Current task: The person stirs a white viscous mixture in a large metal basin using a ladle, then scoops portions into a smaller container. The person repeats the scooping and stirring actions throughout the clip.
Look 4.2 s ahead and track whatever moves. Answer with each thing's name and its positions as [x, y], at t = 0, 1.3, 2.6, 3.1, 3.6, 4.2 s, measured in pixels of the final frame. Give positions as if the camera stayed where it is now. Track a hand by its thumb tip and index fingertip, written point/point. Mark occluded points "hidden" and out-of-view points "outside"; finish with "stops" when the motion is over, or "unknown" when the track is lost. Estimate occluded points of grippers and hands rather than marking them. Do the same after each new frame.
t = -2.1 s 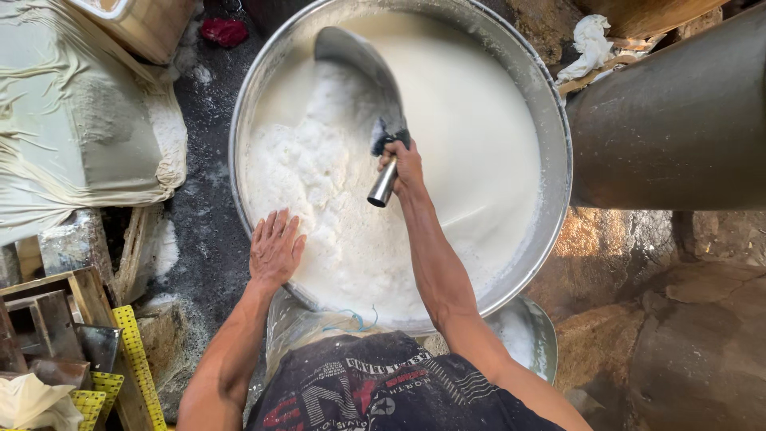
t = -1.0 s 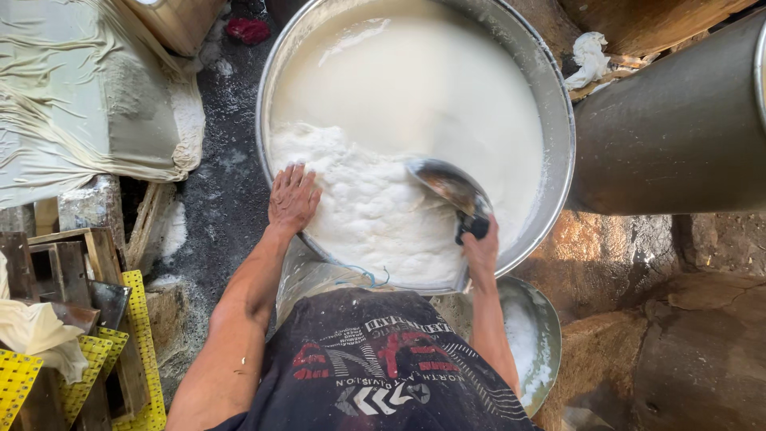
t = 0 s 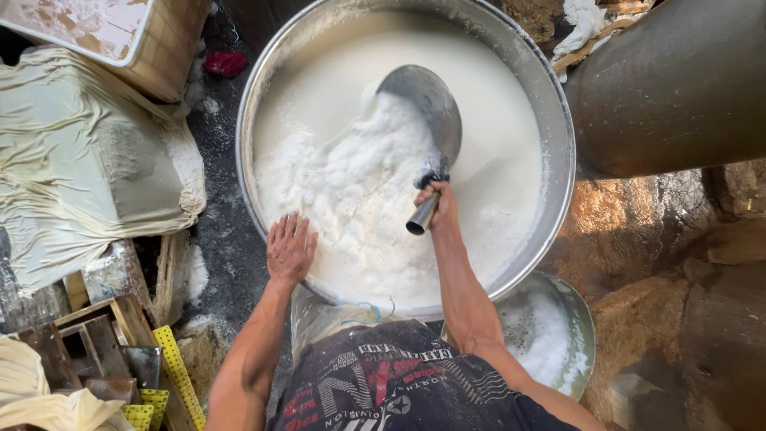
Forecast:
large metal ladle: [427, 117] [441, 165] [396, 99] [344, 129] [413, 166] [477, 208]
right hand: [432, 176]/[434, 183] [464, 199]/[482, 163] [412, 158]/[421, 146] [376, 156]/[382, 117] [445, 194]/[451, 156] [493, 259]/[514, 236]

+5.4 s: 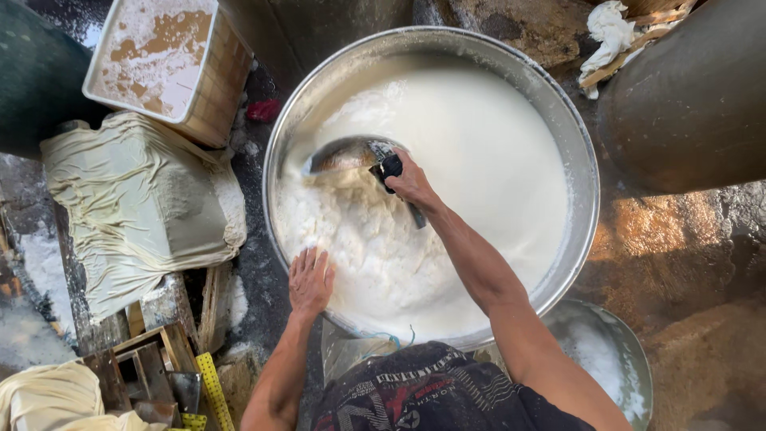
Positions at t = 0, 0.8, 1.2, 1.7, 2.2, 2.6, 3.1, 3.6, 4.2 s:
large metal ladle: [354, 157] [475, 203] [502, 233] [447, 176] [360, 126] [366, 176] [432, 204] [473, 257] [458, 294]
left hand: [331, 269]/[324, 252] [335, 261]/[327, 243] [336, 262]/[329, 244] [334, 265]/[327, 248] [331, 269]/[324, 253] [333, 269]/[326, 252] [337, 263]/[331, 246] [348, 273]/[351, 255] [352, 279]/[359, 258]
right hand: [391, 181]/[396, 146] [502, 236]/[517, 201] [517, 287]/[536, 264] [456, 231]/[466, 225] [389, 167]/[401, 139] [393, 198]/[393, 161] [448, 227]/[461, 193] [472, 278]/[497, 252] [444, 397]/[485, 370]

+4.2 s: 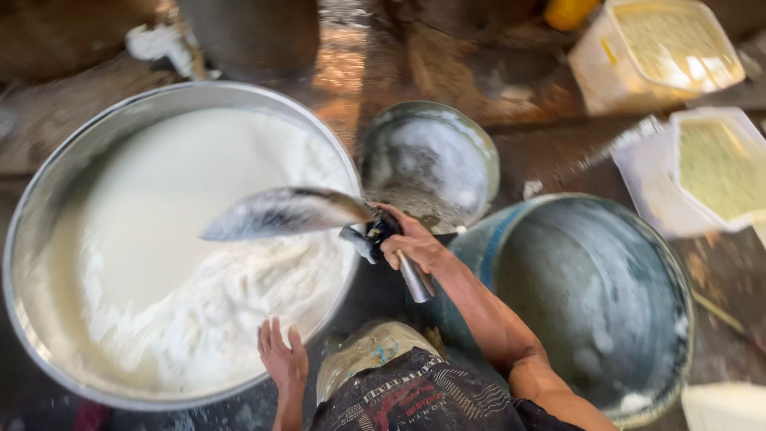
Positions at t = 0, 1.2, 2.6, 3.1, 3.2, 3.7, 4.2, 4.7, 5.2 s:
large metal ladle: [299, 215] [532, 294] [401, 221] [227, 227] [207, 230] [192, 222] [340, 147] [583, 244] [539, 298]
left hand: [293, 326]/[275, 316] [501, 318]/[505, 298] [351, 251]/[343, 226] [230, 336]/[203, 330] [234, 338]/[209, 331] [230, 339]/[211, 332] [288, 286]/[263, 272] [499, 304]/[508, 282] [494, 305]/[495, 286]
right hand: [384, 246]/[372, 209] [512, 323]/[505, 324] [446, 280]/[448, 289] [275, 259]/[280, 261] [253, 262]/[257, 262] [234, 247]/[235, 252] [393, 197]/[393, 188] [562, 292]/[568, 287] [506, 321]/[507, 323]

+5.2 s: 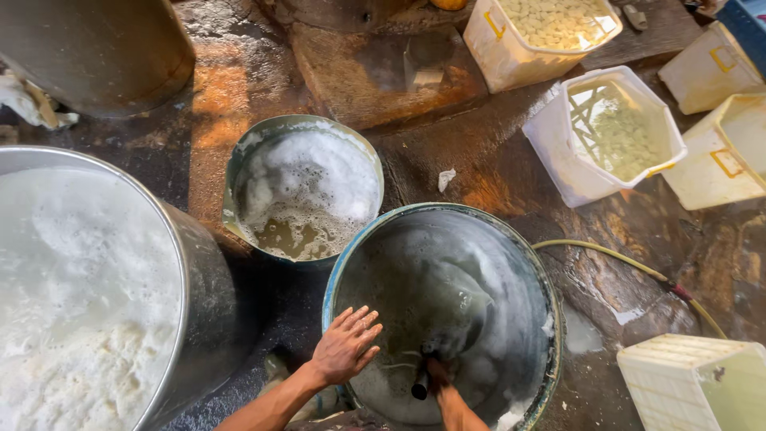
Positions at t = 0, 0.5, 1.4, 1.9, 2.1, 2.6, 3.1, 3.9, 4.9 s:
large metal ladle: [448, 316] [444, 284] [212, 240] [1, 295] outside [33, 252] [1, 161] outside [9, 308]
left hand: [377, 351]/[378, 326] [345, 334]/[341, 303] outside [77, 423]/[54, 423] [77, 423]/[57, 425] outside outside outside outside
right hand: [416, 349]/[416, 352] [441, 345]/[446, 353] [267, 289]/[274, 299] [71, 322]/[76, 320] [35, 333]/[38, 332] [95, 267]/[103, 271] [80, 169]/[72, 146] outside [53, 280]/[18, 259]

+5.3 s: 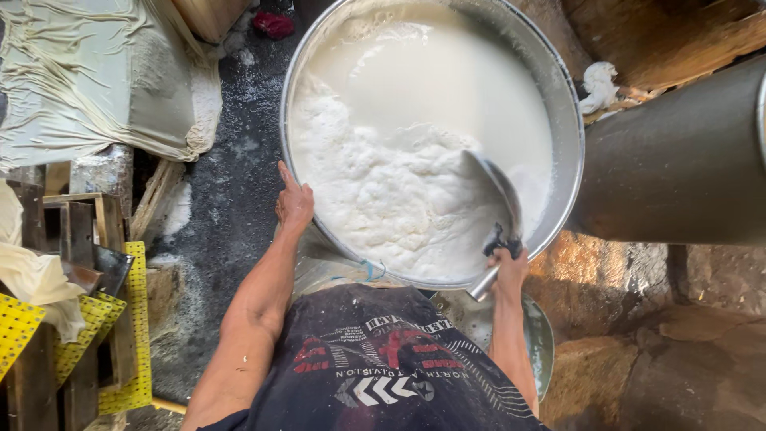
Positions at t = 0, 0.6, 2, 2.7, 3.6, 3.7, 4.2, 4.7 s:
large metal ladle: [499, 201] [481, 140] [447, 164] [481, 196] [367, 74] [358, 99] [415, 159] [485, 215]
left hand: [308, 185]/[276, 159] [301, 192]/[270, 169] [303, 186]/[270, 160] [306, 191]/[275, 164] [294, 203]/[264, 179] [294, 200]/[263, 176] [300, 191]/[269, 166] [307, 189]/[277, 164]
right hand: [495, 251]/[509, 242] [463, 188]/[463, 196] [461, 201]/[479, 181] [467, 253]/[468, 257] [389, 128]/[402, 106] [383, 141]/[398, 114] [432, 200]/[448, 173] [482, 275]/[498, 261]

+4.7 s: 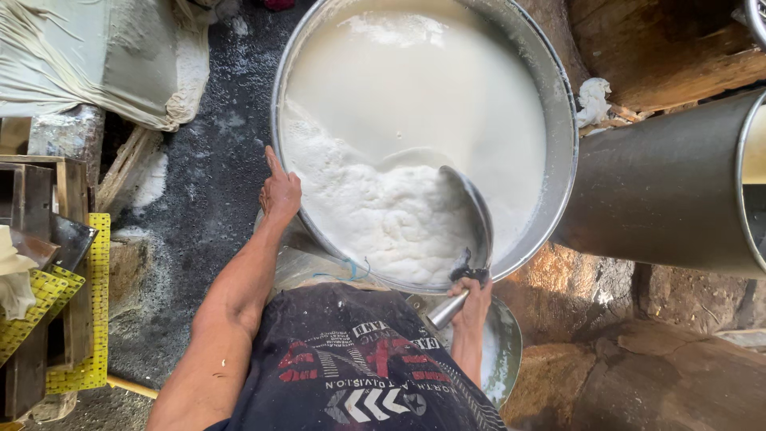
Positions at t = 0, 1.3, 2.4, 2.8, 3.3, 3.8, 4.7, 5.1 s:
large metal ladle: [472, 220] [367, 75] [473, 220] [459, 173] [419, 58] [367, 105] [472, 215] [459, 186]
left hand: [293, 175]/[263, 145] [280, 187]/[249, 159] [291, 174]/[260, 145] [289, 178]/[257, 148] [281, 186]/[251, 159] [279, 184]/[248, 155] [290, 176]/[258, 147] [282, 181]/[251, 152]
right hand: [463, 280]/[480, 266] [380, 125]/[397, 108] [460, 279]/[476, 269] [439, 229]/[439, 233] [418, 125]/[426, 121] [384, 150]/[402, 118] [470, 272]/[494, 256] [444, 246]/[445, 247]

